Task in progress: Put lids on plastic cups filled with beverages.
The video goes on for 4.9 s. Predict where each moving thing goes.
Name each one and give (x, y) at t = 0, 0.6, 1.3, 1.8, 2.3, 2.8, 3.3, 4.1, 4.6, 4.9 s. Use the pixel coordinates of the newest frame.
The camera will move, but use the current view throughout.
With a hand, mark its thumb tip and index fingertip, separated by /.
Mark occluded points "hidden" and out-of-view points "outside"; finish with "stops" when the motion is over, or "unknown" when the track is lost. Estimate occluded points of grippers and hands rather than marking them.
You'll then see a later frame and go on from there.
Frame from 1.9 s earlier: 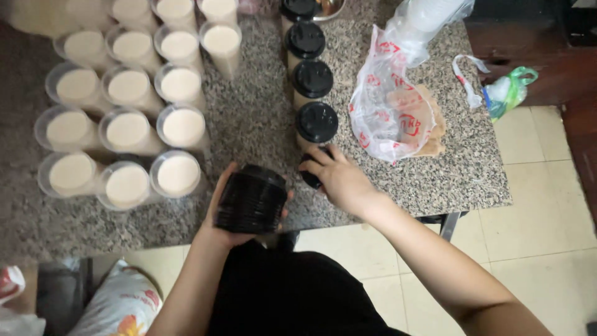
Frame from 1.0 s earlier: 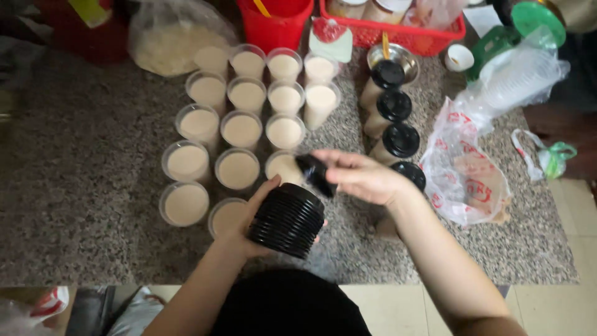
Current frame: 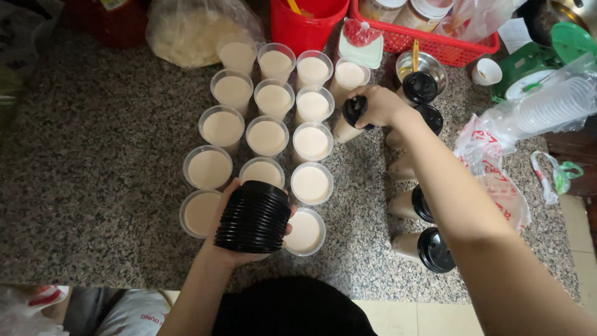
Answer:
stack of black lids: (253, 217) (260, 220) (246, 224) (286, 215) (272, 203) (252, 191) (255, 188) (262, 186) (264, 195) (271, 197)
clear cup of milk tea: (350, 122) (350, 126) (353, 132) (360, 134) stops
black plastic lid: (357, 111) (358, 116) (359, 121) (370, 125) stops
clear cup of milk tea: (349, 77) (349, 77) (349, 77) (349, 77) (349, 77) (340, 84) (342, 85) (362, 97) (375, 101) (370, 99)
black plastic lid: hidden hidden hidden (296, 180) (340, 104) (346, 73) (348, 75) (371, 87) (385, 91) (382, 90)
left hand: (234, 179)/(281, 190) (242, 181)/(292, 195) (226, 185)/(280, 197) (267, 163)/(319, 178) (256, 158)/(303, 181) (236, 150)/(283, 166) (237, 149)/(282, 160) (247, 148)/(294, 164) (247, 154)/(294, 169) (257, 157)/(303, 177)
right hand: (360, 128)/(350, 98) (360, 135)/(352, 103) (363, 138)/(345, 107) (314, 200)/(286, 176) (350, 123)/(342, 84) (349, 84)/(341, 54) (350, 85)/(341, 60) (379, 100)/(361, 73) (397, 111)/(376, 75) (370, 148)/(366, 121)

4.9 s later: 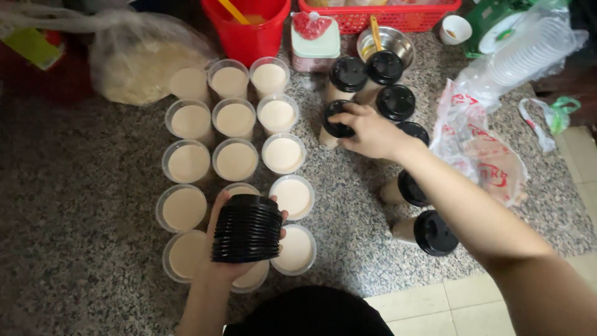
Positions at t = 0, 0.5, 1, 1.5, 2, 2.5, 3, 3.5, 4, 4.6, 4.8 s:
stack of black lids: (247, 229) (253, 243) (254, 248) (279, 247) (271, 280) (205, 289) (207, 304) (211, 297) (218, 288) (246, 277) (260, 274)
clear cup of milk tea: (333, 129) (335, 126) (346, 122) stops
black plastic lid: (340, 118) (340, 114) (352, 110) stops
clear cup of milk tea: (295, 249) (295, 249) (295, 249) (295, 249) (295, 249) (295, 249) (287, 262) (285, 257) (338, 193) (351, 157) (348, 150)
black plastic lid: hidden hidden hidden hidden (297, 252) (292, 264) (283, 278) (280, 273) (344, 194) (359, 152) (354, 153)
left hand: (223, 191)/(275, 200) (226, 203)/(281, 211) (228, 208)/(285, 215) (249, 205)/(305, 214) (249, 229)/(295, 240) (170, 257)/(230, 243) (176, 269)/(239, 265) (179, 261)/(236, 257) (193, 250)/(249, 252) (223, 237)/(279, 246) (238, 230)/(286, 243)
right hand: (342, 144)/(330, 118) (339, 136)/(343, 124) (358, 128)/(360, 112) (309, 204)/(296, 196) (313, 254)/(286, 223) (298, 284)/(280, 244) (297, 292)/(270, 260) (301, 290)/(266, 264) (361, 203)/(331, 193) (380, 171)/(345, 148) (333, 205)/(322, 176)

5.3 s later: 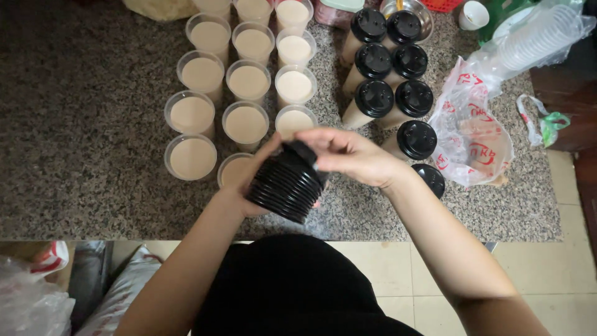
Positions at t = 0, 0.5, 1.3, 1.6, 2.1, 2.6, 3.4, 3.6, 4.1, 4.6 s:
stack of black lids: (284, 185) (221, 172) (226, 178) (237, 175) (272, 171) (276, 193) (226, 181) (219, 179) (227, 173) (230, 172)
clear cup of milk tea: (295, 123) (289, 137) (290, 140) (316, 157) (362, 150) stops
black plastic lid: (303, 157) (294, 127) (294, 132) (323, 152) (374, 141) stops
clear cup of milk tea: (295, 87) (295, 87) (295, 87) (295, 87) (295, 87) (295, 87) (295, 87) (295, 94) (293, 99) (294, 130)
black plastic lid: hidden hidden hidden hidden hidden (292, 174) (306, 76) (297, 80) (294, 86) (298, 120)
left hand: (276, 132)/(312, 159) (199, 128)/(249, 130) (206, 136)/(253, 138) (219, 132)/(265, 139) (262, 124)/(306, 149) (269, 134)/(301, 168) (206, 132)/(258, 146) (197, 132)/(247, 144) (209, 124)/(257, 135) (214, 124)/(266, 139)
right hand: (317, 167)/(295, 140) (295, 142)/(287, 107) (302, 148)/(284, 116) (332, 168)/(309, 143) (383, 161)/(361, 135) (307, 168)/(289, 150) (309, 93)/(304, 53) (303, 97)/(287, 62) (304, 101)/(281, 73) (312, 135)/(279, 110)

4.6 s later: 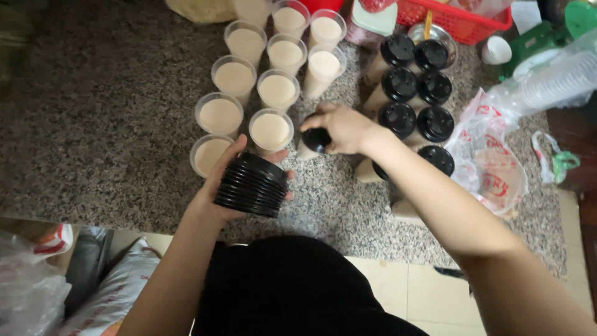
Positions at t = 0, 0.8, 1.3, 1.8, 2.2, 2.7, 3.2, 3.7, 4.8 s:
stack of black lids: (251, 185) (285, 203) (286, 211) (252, 186) (236, 186) (251, 182) (250, 181) (260, 173) (285, 194)
clear cup of milk tea: (311, 146) (370, 212) (376, 210) stops
black plastic lid: (317, 137) (380, 215) (385, 211) stops
clear cup of milk tea: (323, 70) (323, 70) (323, 70) (323, 70) (318, 79) (320, 85) (319, 87) (319, 135) (330, 198)
black plastic lid: hidden hidden (300, 192) (338, 73) (326, 67) (328, 75) (325, 76) (326, 128) (337, 199)
left hand: (241, 136)/(289, 155) (289, 156)/(326, 181) (288, 152)/(316, 182) (244, 136)/(274, 144) (220, 142)/(242, 139) (239, 133)/(282, 150) (242, 132)/(283, 148) (254, 127)/(288, 145) (281, 136)/(317, 166)
right hand: (330, 153)/(301, 126) (401, 232)/(370, 222) (320, 210)/(301, 177) (332, 88)/(339, 54) (325, 79)/(316, 50) (332, 89)/(314, 59) (332, 90)/(313, 59) (339, 148)/(312, 115) (311, 179)/(290, 157)

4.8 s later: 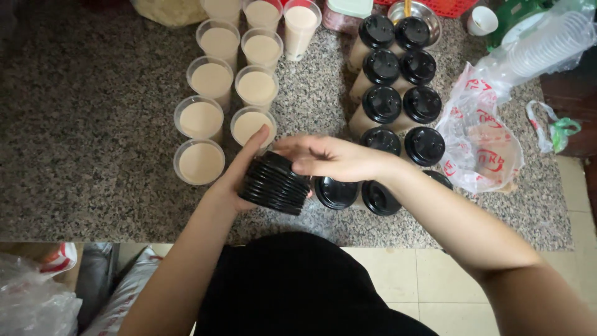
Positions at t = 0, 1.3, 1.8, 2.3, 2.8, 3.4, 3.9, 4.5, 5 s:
stack of black lids: (275, 184) (262, 141) (266, 149) (257, 147) (231, 135) (236, 132) (238, 134) (238, 135) (235, 141)
clear cup of milk tea: (299, 27) (299, 27) (299, 27) (299, 27) (295, 28) (295, 35) (299, 37) (300, 59) (298, 64)
black plastic lid: (283, 163) (276, 96) (290, 102) (310, 50) (298, 11) (298, 18) (303, 22) (305, 47) (302, 52)
black plastic lid: hidden (273, 104) (282, 108) (285, 109) (253, 95) (258, 93) (260, 95) stops
left hand: (265, 127)/(304, 153) (252, 98)/(269, 100) (268, 111)/(284, 117) (253, 112)/(270, 123) (219, 104)/(240, 109) (227, 101)/(247, 106) (228, 101)/(250, 108) (227, 103)/(251, 110) (221, 109)/(243, 113)
right hand: (298, 165)/(276, 147) (289, 106)/(270, 81) (296, 120)/(276, 85) (312, 63)/(309, 33) (302, 25)/outside (308, 34)/(289, 5) (309, 38)/(290, 10) (305, 59)/(290, 39) (306, 66)/(288, 46)

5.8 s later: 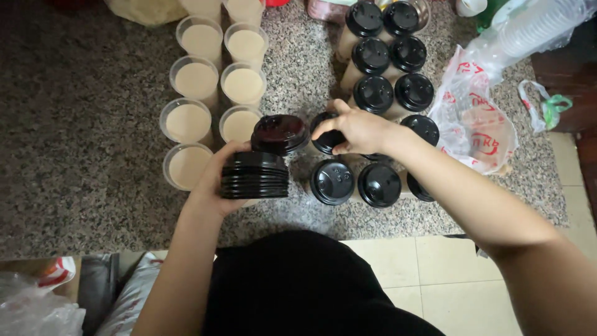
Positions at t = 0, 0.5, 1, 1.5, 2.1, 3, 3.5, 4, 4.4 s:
stack of black lids: (255, 175) (242, 184) (242, 199) (205, 233) (205, 233) (210, 237) (239, 214) (241, 212) (241, 202)
clear cup of milk tea: (323, 139) (323, 147) (317, 151) stops
black plastic lid: (328, 133) (330, 139) (325, 146) stops
clear cup of milk tea: (248, 188) (248, 188) (248, 188) (248, 188) (236, 194) (259, 188) (277, 159) (287, 135) (309, 106)
black plastic lid: (280, 134) (266, 141) (269, 154) (258, 176) (233, 193) (259, 185) (279, 152) (290, 124) (315, 96)
left hand: (246, 146)/(266, 145) (231, 154)/(253, 156) (237, 163)/(259, 163) (196, 200)/(214, 198) (195, 202)/(224, 199) (202, 206)/(230, 195) (231, 184)/(255, 179) (236, 182)/(257, 178) (235, 173)/(257, 166)
right hand: (336, 157)/(312, 137) (343, 162)/(314, 147) (305, 155)/(284, 124) (270, 200)/(242, 151) (253, 212)/(215, 185) (277, 203)/(242, 181) (304, 168)/(264, 154) (309, 138)/(275, 119) (332, 109)/(301, 91)

